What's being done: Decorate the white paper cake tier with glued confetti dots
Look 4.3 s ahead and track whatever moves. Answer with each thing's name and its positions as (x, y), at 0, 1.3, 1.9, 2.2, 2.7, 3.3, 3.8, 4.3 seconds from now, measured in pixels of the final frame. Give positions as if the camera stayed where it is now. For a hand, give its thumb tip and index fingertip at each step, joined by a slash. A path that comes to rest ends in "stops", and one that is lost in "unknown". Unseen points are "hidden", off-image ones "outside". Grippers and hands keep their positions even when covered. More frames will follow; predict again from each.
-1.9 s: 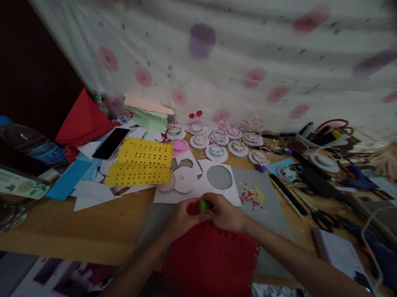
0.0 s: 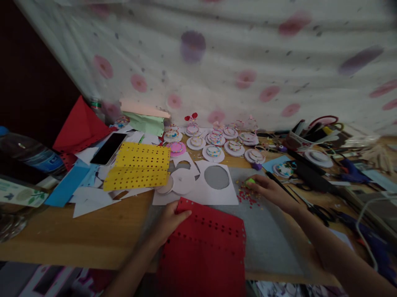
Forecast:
red punched paper sheet: (203, 250) (203, 249) (209, 257) (212, 258) (211, 257) (203, 259) (203, 257) (204, 253)
small green hole punch: (251, 182) (251, 189) (213, 217) (213, 218) (210, 217) (206, 216) (203, 213) (206, 209)
left hand: (194, 210)/(192, 209) (190, 212)/(191, 211) (199, 222)/(207, 220) (198, 219)/(204, 219) (197, 218)/(202, 219) (208, 243)/(206, 208) (210, 226)/(207, 207) (207, 224)/(204, 206)
right hand: (247, 183)/(246, 187) (248, 194)/(244, 189) (217, 227)/(207, 217) (214, 232)/(207, 221) (211, 230)/(207, 225) (209, 226)/(204, 222) (211, 222)/(204, 221) (206, 219)/(203, 215)

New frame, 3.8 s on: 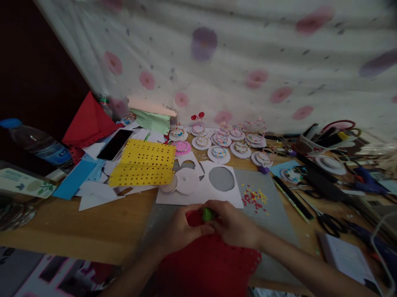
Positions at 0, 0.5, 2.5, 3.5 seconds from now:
red punched paper sheet: (210, 262) (209, 257) (304, 151) (304, 151)
small green hole punch: (207, 214) (210, 211) (283, 190) hidden
left hand: (215, 229)/(212, 209) (211, 226)/(208, 208) (271, 238)/(274, 238) (256, 193)/(254, 196)
right hand: (215, 224)/(208, 223) (210, 221)/(207, 217) (279, 183)/(264, 193) unknown

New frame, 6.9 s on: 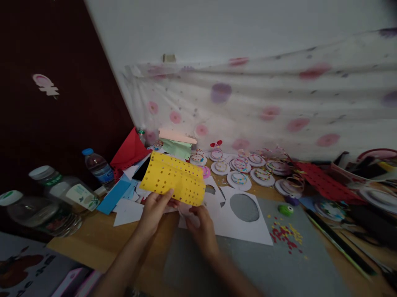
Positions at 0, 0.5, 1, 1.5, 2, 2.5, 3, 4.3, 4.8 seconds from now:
yellow punched paper sheet: (174, 178) (181, 184) (199, 198) (206, 208) (206, 206) (214, 207) (222, 208) hidden hidden
white paper cake tier with dotted rim: (178, 214) (196, 231) (211, 242) (221, 240) (231, 239) (218, 246) hidden (274, 230) (296, 250)
left hand: (175, 191)/(173, 194) (183, 193)/(180, 193) (196, 202)/(193, 204) (204, 221)/(197, 218) (201, 215)/(194, 215) (201, 209)/(196, 211) (212, 221)/(208, 217) unknown
right hand: (190, 219)/(189, 213) (195, 219)/(198, 210) (218, 226)/(215, 226) (237, 233)/(238, 236) (245, 235)/(241, 240) (243, 237)/(235, 237) (247, 234)/(241, 222) (272, 244)/(268, 216) (319, 281)/(284, 245)

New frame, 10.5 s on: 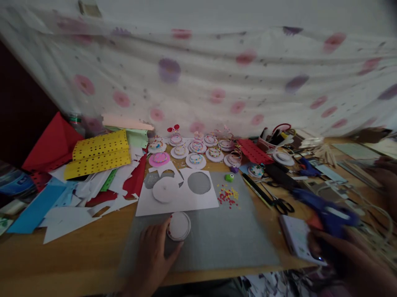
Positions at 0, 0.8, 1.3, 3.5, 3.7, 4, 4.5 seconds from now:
blue hot glue gun: (329, 219) (202, 212) (197, 212) (220, 207) (219, 207) (217, 210) (221, 208)
left hand: (176, 239)/(171, 220) (200, 219)/(207, 216) (200, 217)/(201, 225) unknown
right hand: (312, 239)/(313, 235) (218, 244)/(203, 223) (208, 250)/(197, 213) (241, 220)/(222, 227) (240, 222)/(217, 225) (238, 223)/(220, 233) (240, 222)/(226, 233)

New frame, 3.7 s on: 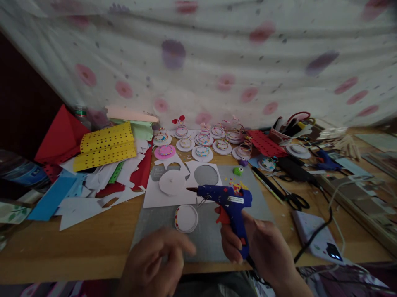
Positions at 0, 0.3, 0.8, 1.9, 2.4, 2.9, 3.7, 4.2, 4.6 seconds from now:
blue hot glue gun: (230, 203) (228, 205) (231, 204) (216, 205) (216, 206) (220, 211) (245, 207) (255, 220) (252, 214)
left hand: (181, 242)/(184, 230) (193, 239)/(191, 210) (195, 240)/(192, 245) (202, 239)/(203, 220) (201, 246)/(202, 222) (201, 251)/(203, 227) (181, 236)/(184, 217) (185, 234)/(177, 209) (187, 229)/(182, 208)
right hand: (254, 219)/(228, 222) (252, 220)/(231, 231) (254, 219)/(238, 230) (241, 225)/(218, 229) (236, 227)/(213, 226) (226, 242)/(211, 232) (244, 221)/(246, 230) (255, 221)/(264, 243) (256, 221)/(266, 236)

